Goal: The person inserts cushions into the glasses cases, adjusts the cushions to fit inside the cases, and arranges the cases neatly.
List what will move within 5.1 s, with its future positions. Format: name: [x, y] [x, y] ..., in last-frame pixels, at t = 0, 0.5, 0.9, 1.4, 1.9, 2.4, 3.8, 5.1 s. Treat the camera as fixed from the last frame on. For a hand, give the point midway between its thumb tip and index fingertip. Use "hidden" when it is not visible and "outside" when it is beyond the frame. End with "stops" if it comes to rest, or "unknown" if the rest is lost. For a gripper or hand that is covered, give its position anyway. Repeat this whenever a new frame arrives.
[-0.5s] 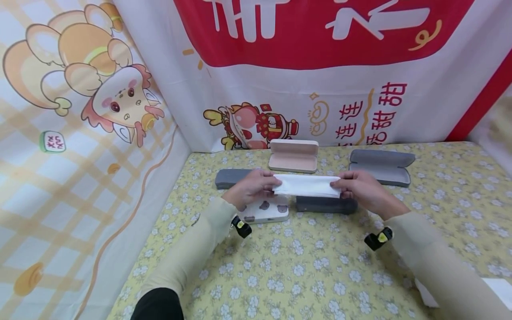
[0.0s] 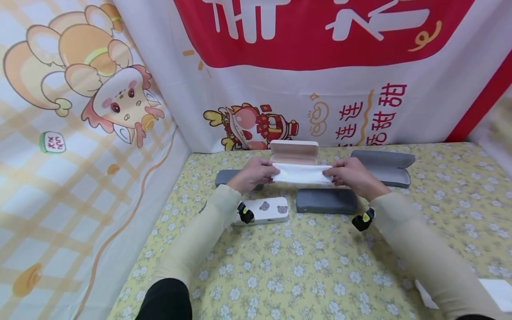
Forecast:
folded white cloth: [302, 174] [297, 166] [294, 162] [292, 159] [293, 159] [293, 162] stops
left hand: [275, 171] [272, 162] [270, 158] [269, 155] [268, 155] [269, 158] [264, 147] [267, 149]
right hand: [320, 174] [314, 167] [311, 162] [309, 159] [309, 160] [309, 163] [318, 154] [314, 151]

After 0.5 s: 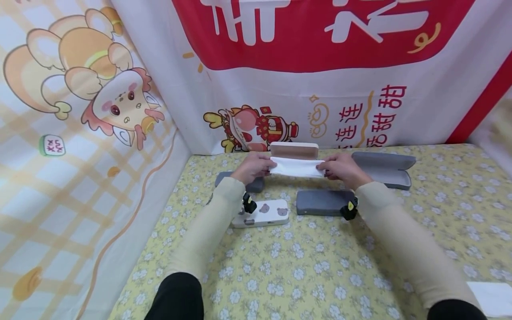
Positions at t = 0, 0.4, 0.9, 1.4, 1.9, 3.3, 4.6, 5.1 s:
left hand: [272, 163] [270, 160] [269, 157] [268, 157] [269, 159] [264, 149] [267, 151] [268, 154]
right hand: [314, 169] [311, 164] [309, 161] [309, 162] [309, 164] [318, 156] [314, 153] [313, 156]

